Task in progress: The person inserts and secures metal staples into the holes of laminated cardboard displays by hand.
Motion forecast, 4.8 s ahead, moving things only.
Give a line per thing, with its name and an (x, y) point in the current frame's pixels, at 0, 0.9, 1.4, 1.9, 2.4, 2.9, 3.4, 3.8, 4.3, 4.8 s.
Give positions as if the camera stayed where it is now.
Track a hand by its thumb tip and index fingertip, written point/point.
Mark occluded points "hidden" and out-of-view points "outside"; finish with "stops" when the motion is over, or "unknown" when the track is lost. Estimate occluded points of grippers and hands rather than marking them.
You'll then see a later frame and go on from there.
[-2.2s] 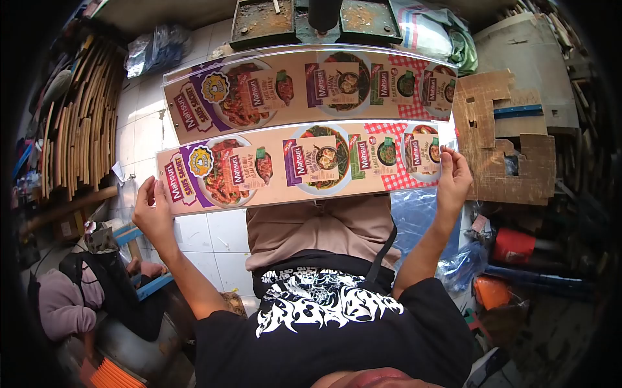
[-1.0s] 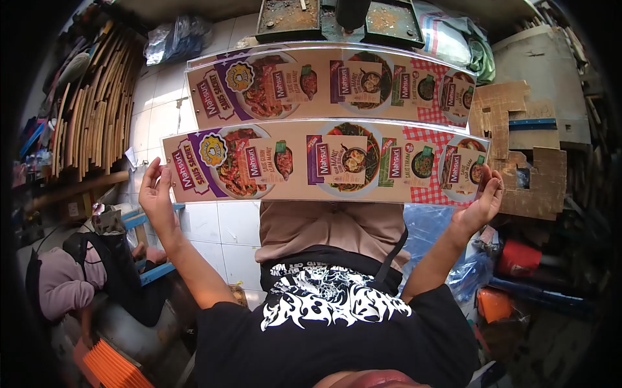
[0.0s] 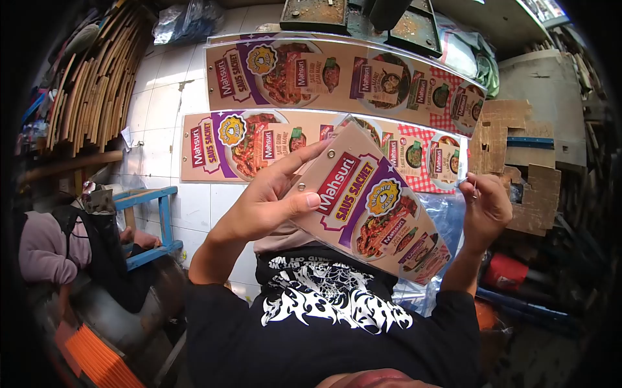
laminated Mahsuri cardboard display: (377, 211) (371, 231) (367, 231) (364, 231) (366, 231) (375, 232) (373, 232) (368, 240) (372, 240) (359, 238)
small metal wire staples: (469, 187) (403, 182) (383, 177) (390, 172) hidden hidden hidden hidden hidden (408, 148)
left hand: (318, 200)/(328, 145) (334, 221)/(349, 171) (332, 225)/(346, 174) (328, 229)/(346, 173) (325, 231)/(343, 176) (332, 235)/(350, 175) (332, 238)/(348, 176) (323, 241)/(353, 179) (320, 236)/(352, 176) (309, 237)/(335, 179)
right hand: (461, 185)/(471, 175) (393, 180)/(408, 175) (382, 179)/(395, 176) (389, 175)/(397, 161) (396, 170)/(393, 159) (395, 174)/(393, 167) (392, 170)/(394, 164) (381, 178)/(388, 176) (391, 179)/(394, 173) (416, 154)/(412, 142)

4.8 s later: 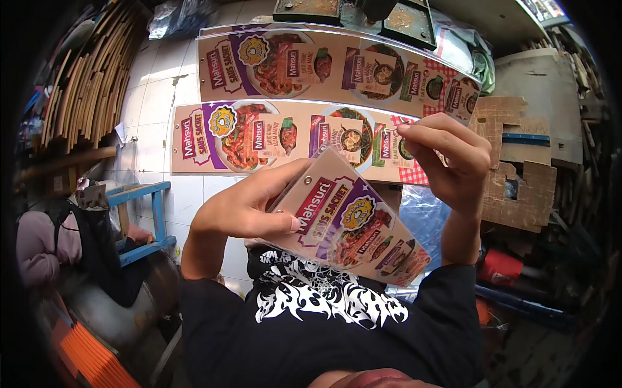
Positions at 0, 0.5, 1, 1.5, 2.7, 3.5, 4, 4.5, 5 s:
laminated Mahsuri cardboard display: (350, 228) (337, 226) (337, 226) hidden (331, 227) (339, 218) (340, 214) (335, 219) (336, 220)
small metal wire staples: (400, 134) (338, 176) (335, 188) (336, 194) (335, 201) (377, 169) (364, 196) (356, 195) (359, 198)
left hand: (298, 227)/(325, 167) (305, 234)/(329, 176) (306, 236)/(329, 178) unknown
right hand: (409, 141)/(405, 128) (356, 182)/(349, 163) (349, 192)/(346, 177) (346, 194)/(341, 180) (348, 202)/(339, 181) (362, 177)/(364, 160) (361, 206)/(355, 191) (355, 210)/(351, 196) unknown

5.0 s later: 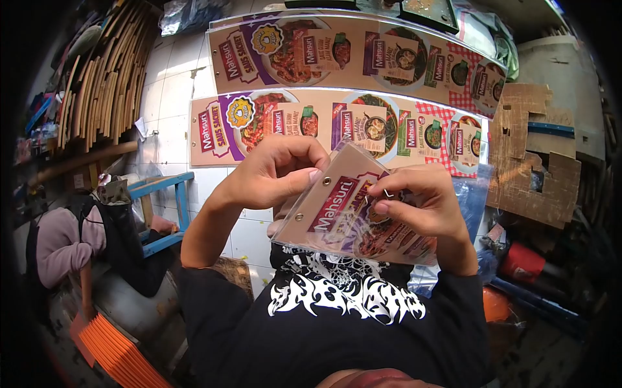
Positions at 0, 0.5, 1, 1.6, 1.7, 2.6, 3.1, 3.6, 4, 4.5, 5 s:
laminated Mahsuri cardboard display: (358, 215) (358, 218) (362, 216) (389, 193) (393, 188) (387, 182) (388, 179) (387, 183) (386, 180) (379, 183) (384, 181)
small metal wire staples: (382, 191) (385, 195) (393, 194) (417, 156) (422, 151) (372, 179) (374, 178) (373, 184) (365, 181) (389, 177) (438, 162)
left hand: (316, 176)/(322, 178) (321, 178)/(329, 180) (351, 186)/(367, 181) (309, 192)/(325, 182) (309, 200)/(334, 167) (351, 201)/(354, 155) (356, 207)/(355, 152) (356, 212)/(355, 156) (353, 207)/(353, 155) (338, 196)/(333, 166) (318, 185)/(309, 177)

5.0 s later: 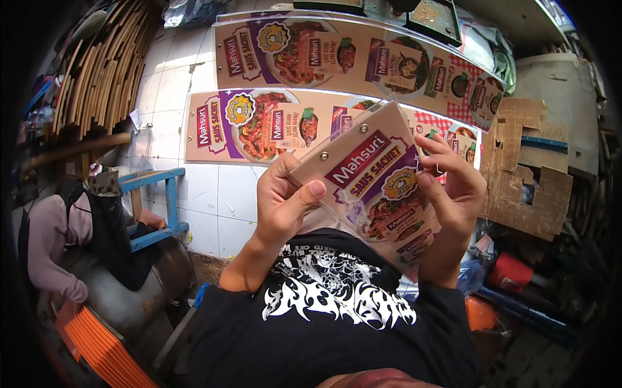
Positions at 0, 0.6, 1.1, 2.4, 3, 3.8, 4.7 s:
laminated Mahsuri cardboard display: (384, 186) (409, 181) (395, 183) (346, 241) (338, 245) (337, 249) (335, 252)
small metal wire staples: (436, 171) (444, 159) (428, 164) (407, 252) (348, 190) (337, 179) (339, 180)
left hand: (318, 187)/(309, 178) (274, 192)/(271, 199) (287, 219)/(284, 208) (304, 160)/(315, 160) (304, 174)/(310, 160) (305, 173)/(303, 159) (305, 173)/(302, 161)
right hand: (420, 176)/(424, 159) (436, 171)/(438, 155) (423, 177)/(424, 160) (389, 271)/(390, 247) (342, 192)/(349, 178) (341, 187)/(347, 174) (346, 187)/(350, 174)

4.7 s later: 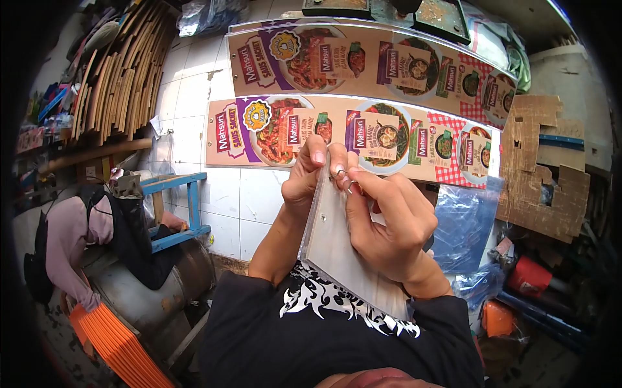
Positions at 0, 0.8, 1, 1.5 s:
small metal wire staples: (348, 181) (350, 182) (369, 175) (342, 185)
right hand: (356, 188)/(358, 175) (361, 189)/(364, 177) (371, 181)/(377, 170) (351, 190)/(351, 180)

